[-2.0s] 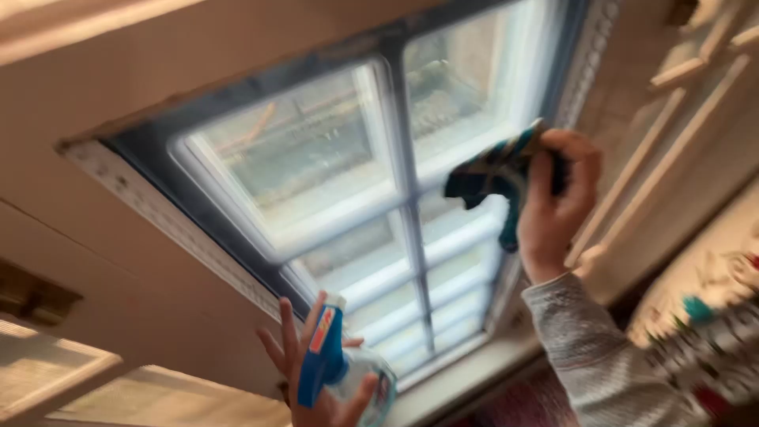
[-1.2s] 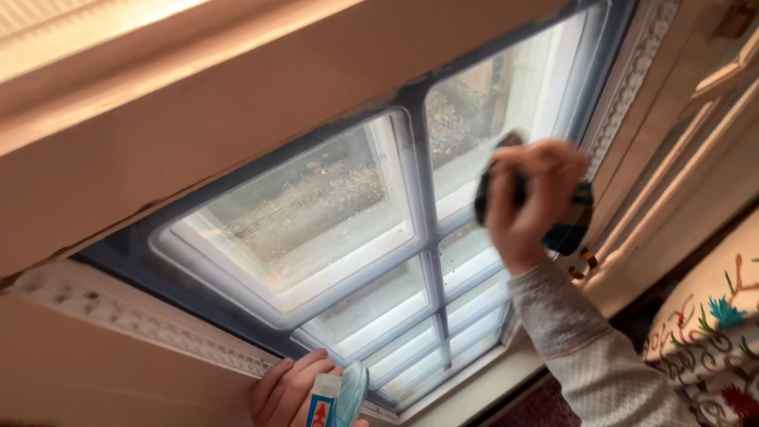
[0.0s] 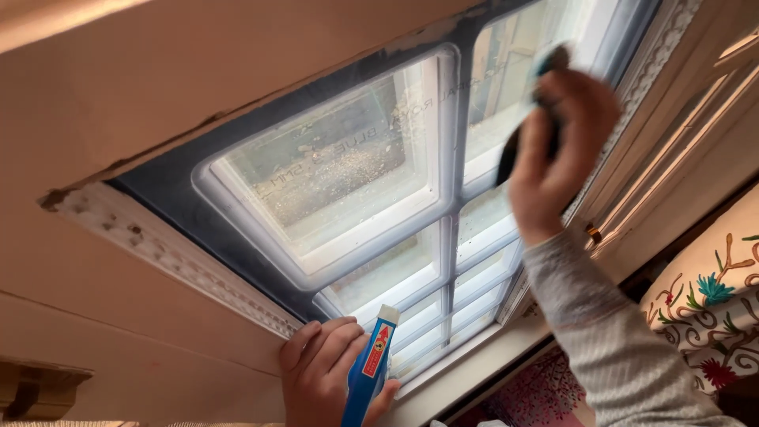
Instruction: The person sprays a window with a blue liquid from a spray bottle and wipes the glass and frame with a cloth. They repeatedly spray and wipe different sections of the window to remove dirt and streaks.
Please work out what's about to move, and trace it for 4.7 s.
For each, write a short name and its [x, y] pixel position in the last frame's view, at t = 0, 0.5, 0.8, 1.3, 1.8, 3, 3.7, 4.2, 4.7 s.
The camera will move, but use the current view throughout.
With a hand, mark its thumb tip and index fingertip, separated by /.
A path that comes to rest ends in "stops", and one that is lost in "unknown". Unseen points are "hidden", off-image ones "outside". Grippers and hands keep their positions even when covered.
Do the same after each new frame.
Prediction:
blue spray bottle: [371, 375] [368, 372] [366, 372] [371, 375] [370, 380] [344, 411] [345, 405] stops
teal striped cloth: [534, 119] [529, 164] [464, 200] [476, 159] [448, 248] [381, 266] [269, 230] [447, 109] [413, 274]
left hand: [400, 374]/[366, 340] [396, 381]/[365, 341] [398, 380]/[365, 341] [399, 379]/[366, 342] [390, 385]/[363, 352] outside/[357, 379] outside/[351, 388] [375, 424]/[361, 377] outside/[361, 372]
right hand: [540, 103]/[547, 80] [541, 144]/[544, 130] [438, 199]/[408, 183] [482, 151]/[494, 119] [409, 261]/[385, 255] [307, 319]/[286, 324] [136, 251]/[100, 223] [459, 75]/[469, 35] [350, 315]/[340, 305]

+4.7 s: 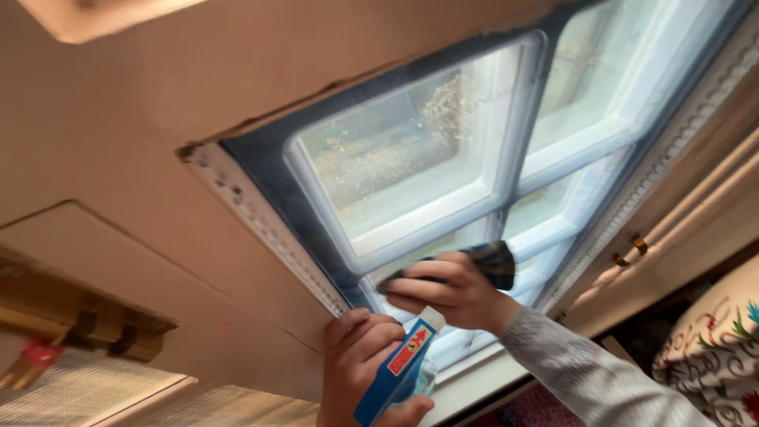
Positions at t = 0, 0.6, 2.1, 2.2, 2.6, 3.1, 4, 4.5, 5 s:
teal striped cloth: [468, 267] [461, 255] [509, 222] [570, 201] [514, 246] [517, 239] [512, 256] stops
left hand: [429, 404]/[412, 350] [432, 397]/[414, 356] [434, 394]/[409, 357] [435, 393]/[409, 354] [439, 385]/[409, 348] [437, 381]/[409, 345] [435, 376]/[409, 343] stops
right hand: [401, 298]/[395, 286] [376, 293]/[374, 278] [544, 214]/[546, 216] [577, 186]/[586, 167] [521, 228]/[513, 219] [533, 222]/[527, 206] [523, 236]/[519, 218] stops

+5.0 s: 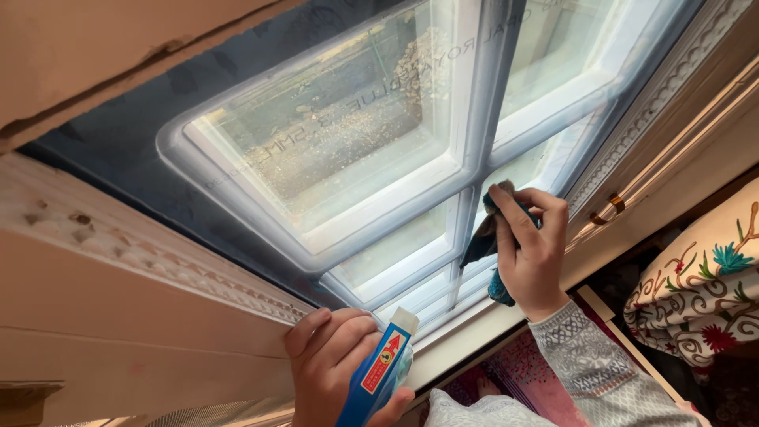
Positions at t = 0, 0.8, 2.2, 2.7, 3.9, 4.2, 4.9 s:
teal striped cloth: [492, 234] [490, 240] [483, 230] [481, 243] [514, 210] [505, 221] [511, 216]
right hand: [500, 211]/[494, 190] [499, 214]/[492, 193] [485, 203]/[491, 195] [483, 208]/[486, 198] [532, 163]/[536, 161] [513, 177]/[519, 175] [517, 170]/[522, 165]

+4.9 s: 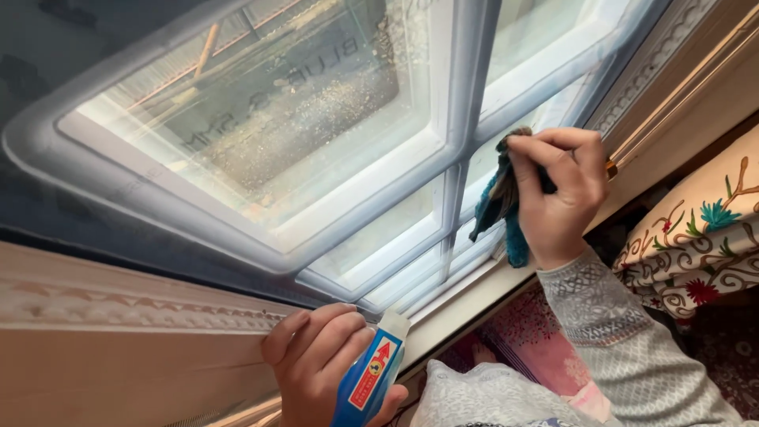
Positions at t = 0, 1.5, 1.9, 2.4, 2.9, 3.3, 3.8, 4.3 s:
blue spray bottle: [370, 378] [369, 378] [369, 379] [367, 375] [368, 374] [372, 374] [375, 371] [383, 365]
teal striped cloth: [505, 196] [499, 211] [485, 211] [481, 224] [481, 212] [468, 238] [480, 204] [468, 213]
left hand: [402, 388]/[372, 340] [403, 389]/[371, 343] [403, 389]/[373, 342] [402, 393]/[372, 341] [403, 387]/[370, 340] [401, 389]/[372, 338] [399, 390]/[372, 337] [354, 334]/[368, 342]
right hand: [511, 145]/[516, 140] [502, 163]/[505, 158] [484, 171]/[488, 166] [480, 180]/[482, 177] [481, 170]/[484, 168] [469, 195]/[477, 194] [488, 160]/[512, 160] [487, 160]/[503, 175]

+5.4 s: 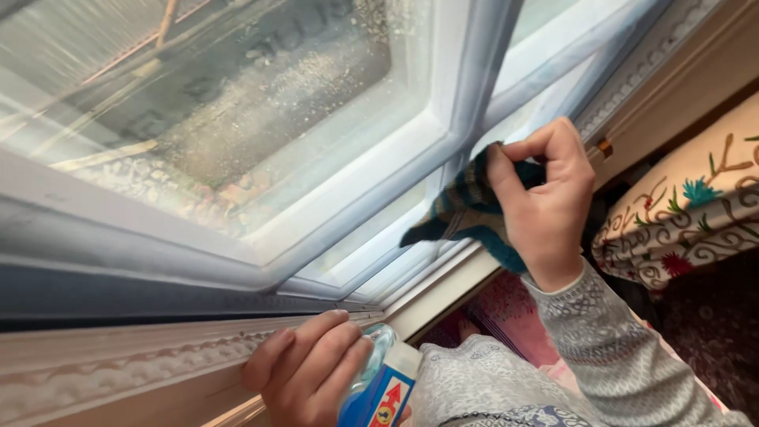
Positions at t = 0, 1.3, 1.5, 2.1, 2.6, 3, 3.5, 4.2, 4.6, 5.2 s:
blue spray bottle: [379, 384] [379, 418] [385, 415] [381, 417] outside outside outside [376, 397] [378, 394] [380, 408]
teal striped cloth: [474, 210] [477, 223] [490, 213] [471, 219] [387, 212] [549, 49] [102, 250] [486, 127] outside outside
left hand: [365, 381]/[372, 351] outside/[374, 364] outside/[379, 367] outside/[379, 371] outside/[366, 391] outside/[365, 406] outside/[366, 400] outside/[365, 373] outside/[366, 375] outside/[374, 371]
right hand: [499, 142]/[517, 163] [442, 242]/[454, 207] [480, 227]/[485, 202] [453, 233]/[450, 221] [341, 239]/[355, 228] [426, 156]/[379, 50] outside [448, 147]/[477, 111] outside outside

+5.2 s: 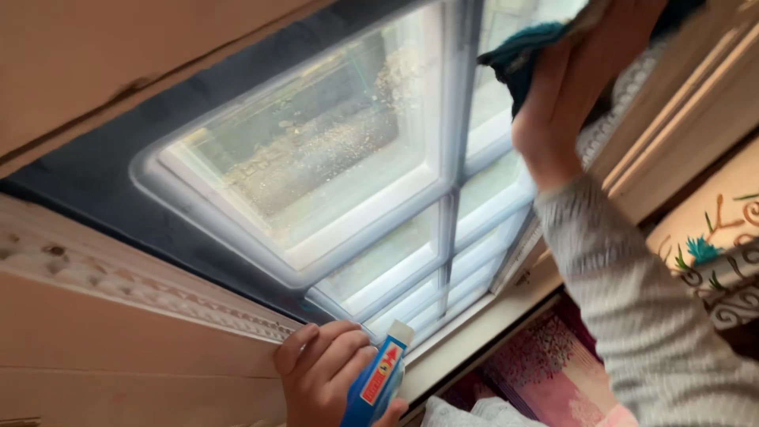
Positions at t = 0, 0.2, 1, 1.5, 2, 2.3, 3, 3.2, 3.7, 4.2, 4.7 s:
blue spray bottle: [378, 383] [374, 380] [378, 386] [382, 391] [374, 397] [389, 395] [389, 396] [389, 400] [382, 396] [384, 384] [384, 380]
teal striped cloth: [551, 50] [469, 167] [379, 258] [381, 262] [486, 213] [443, 292] [423, 289] [450, 242] [412, 290] [489, 189] [534, 129]
left hand: [405, 397]/[375, 359] [401, 395]/[372, 357] [397, 403]/[372, 355] [395, 410]/[367, 362] [405, 414]/[378, 373] [415, 401]/[386, 365] [421, 408]/[393, 368] [422, 416]/[392, 373] [414, 410]/[386, 375] [414, 400]/[383, 370] [411, 397]/[378, 368]
right hand: [569, 37]/outside [439, 195]/[456, 160] [354, 305]/[340, 305] [337, 316]/[317, 302] [457, 243]/[474, 225] [454, 275]/[436, 281] [418, 281]/[409, 288] [416, 260]/[430, 228] [377, 320]/[377, 295] [436, 221]/[432, 202] [470, 152]/[511, 115]

